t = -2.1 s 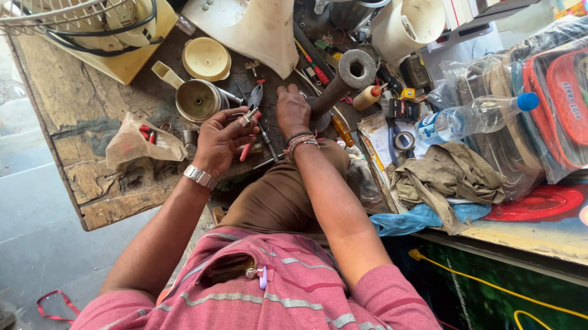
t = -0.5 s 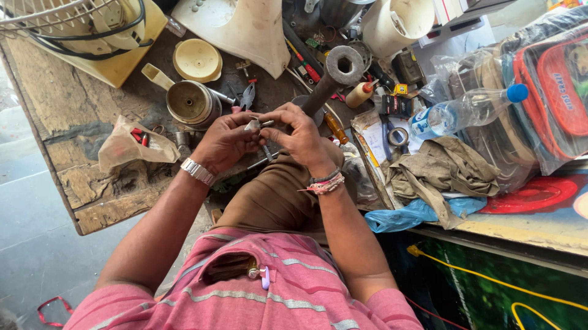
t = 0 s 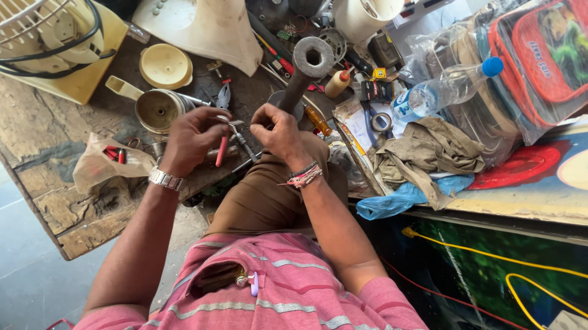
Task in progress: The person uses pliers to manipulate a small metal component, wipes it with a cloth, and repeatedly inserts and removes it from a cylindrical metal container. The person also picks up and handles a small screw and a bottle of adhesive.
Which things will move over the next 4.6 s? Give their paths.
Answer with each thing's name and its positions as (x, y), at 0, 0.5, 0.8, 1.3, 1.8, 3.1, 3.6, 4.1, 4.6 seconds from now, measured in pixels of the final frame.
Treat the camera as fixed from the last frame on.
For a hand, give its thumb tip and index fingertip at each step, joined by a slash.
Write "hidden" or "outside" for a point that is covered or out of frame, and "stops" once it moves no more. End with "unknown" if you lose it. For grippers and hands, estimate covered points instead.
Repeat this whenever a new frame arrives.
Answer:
small metal mixer blade with shaft: (230, 124) (215, 128) (207, 131) (208, 131) (205, 132) (200, 130) stops
small dark hinged box of screws: (384, 49) (384, 49) (384, 49) (392, 43) (289, 125) (255, 117) (247, 112) (252, 101) (246, 101)
grey metal pipe stand with flanged ends: (298, 84) (298, 84) (298, 84) (298, 84) (298, 84) (303, 76) (313, 62) stops
left hand: (225, 125)/(227, 115) (213, 134)/(208, 124) (206, 134)/(203, 126) (208, 135)/(204, 126) (204, 136)/(200, 128) (200, 134)/(197, 125) stops
right hand: (252, 124)/(254, 119) (316, 113)/(322, 118) (376, 66)/(386, 56) (387, 60)/(402, 43) (291, 145)/(302, 120) (280, 113)/(271, 97) (250, 133)/(252, 101) (269, 93)/(279, 81) (266, 103)/(265, 97)

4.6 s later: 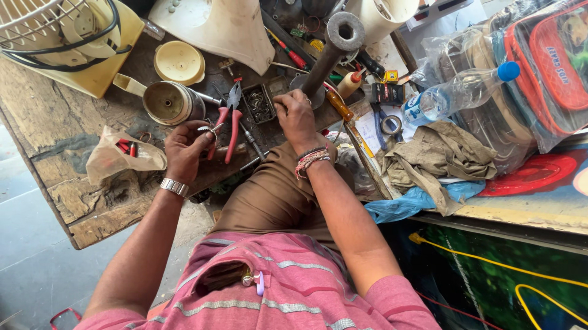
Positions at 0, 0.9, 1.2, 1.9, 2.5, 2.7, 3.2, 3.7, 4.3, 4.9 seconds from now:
small metal mixer blade with shaft: (210, 129) (213, 130) (213, 130) (212, 131) (210, 131) (210, 129) (241, 114) (246, 125) (239, 117) (245, 108)
small squeeze bottle with red nozzle: (349, 84) (349, 84) (349, 84) (349, 84) (349, 84) (349, 84) (349, 84) (349, 84) (347, 85) (306, 85)
left hand: (209, 134)/(206, 125) (211, 135)/(209, 126) (211, 135)/(209, 125) (211, 136)/(209, 127) (209, 136)/(207, 127) (209, 133)/(207, 124) (239, 117)/(238, 109) (240, 122)/(247, 115) (237, 123)/(235, 111) (242, 118)/(239, 105)
right hand: (276, 104)/(275, 99) (275, 104)/(268, 106) (278, 102)/(270, 99) (275, 107)/(266, 100) (261, 103)/(260, 98) (262, 102)/(261, 99) (257, 110)/(255, 107) (253, 129)/(251, 116) (339, 90)/(359, 80) (321, 99)/(315, 66)

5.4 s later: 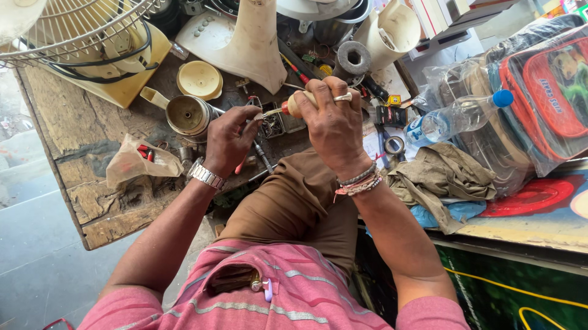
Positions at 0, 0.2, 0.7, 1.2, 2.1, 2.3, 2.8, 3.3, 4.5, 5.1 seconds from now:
small metal mixer blade with shaft: (258, 116) (256, 115) (251, 105) (209, 88) (267, 125) (268, 124) hidden hidden (200, 110) (223, 109)
steel mixer jar with cream handle: (189, 116) (189, 116) (189, 116) (189, 116) (268, 121) (264, 121) (259, 117) (271, 122) (261, 115) (214, 138)
small squeeze bottle with red nozzle: (301, 104) (305, 104) (361, 121) (366, 105) stops
left hand: (260, 122)/(258, 110) (260, 119)/(257, 108) (247, 111)/(246, 98) (206, 95)/(204, 81) (256, 126)/(261, 123) (258, 127)/(262, 127) (256, 126)/(255, 129) (260, 118)/(266, 108) (197, 116)/(197, 101) (218, 117)/(219, 100)
right hand: (303, 110)/(297, 93) (307, 110)/(301, 92) (353, 128)/(370, 114) (353, 110)/(370, 99) (285, 120)/(265, 114) (287, 116)/(268, 113) (285, 116)/(266, 114) (294, 115)/(269, 108) (284, 120)/(280, 105) (203, 153)/(211, 117)

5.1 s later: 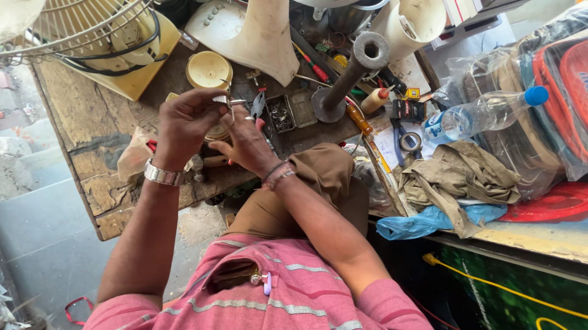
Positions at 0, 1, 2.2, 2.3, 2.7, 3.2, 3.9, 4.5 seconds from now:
small metal mixer blade with shaft: (228, 101) (273, 128) (253, 88) (253, 90) (253, 97) (255, 98) (275, 114) (276, 116)
steel mixer jar with cream handle: (217, 131) (207, 118) stops
left hand: (223, 109)/(225, 91) (269, 130)/(273, 122) (248, 92)/(248, 79) (248, 94)/(249, 82) (247, 103)/(248, 89) (249, 103)/(250, 90) (270, 114)/(271, 109) (271, 116)/(273, 112)
right hand: (210, 145)/(218, 108) (277, 136)/(281, 122) (297, 108)/(298, 103) (290, 107)/(288, 103) (286, 105)/(286, 107) (285, 109)/(287, 107) (294, 110)/(292, 100) (289, 116)/(285, 107)

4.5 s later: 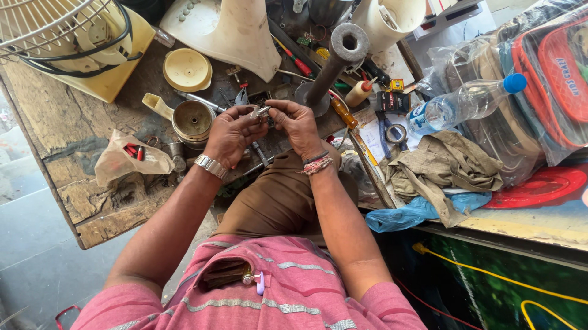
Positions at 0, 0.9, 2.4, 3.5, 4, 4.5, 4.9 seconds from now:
small metal mixer blade with shaft: (259, 113) (178, 96) hidden hidden hidden hidden hidden
steel mixer jar with cream handle: (194, 122) (194, 122) (232, 108) (223, 127) (226, 132) (224, 128) (211, 128)
left hand: (254, 113)/(256, 109) (172, 104)/(164, 88) (233, 120)/(235, 104) (214, 115)/(231, 110) (227, 120)/(243, 117) (217, 115)/(234, 110) (200, 110)/(221, 106)
right hand: (272, 113)/(268, 104) (208, 102)/(208, 87) (264, 111)/(267, 74) (278, 111)/(280, 106) (248, 127)/(245, 117) (273, 110)/(274, 104) (274, 111)/(275, 107)

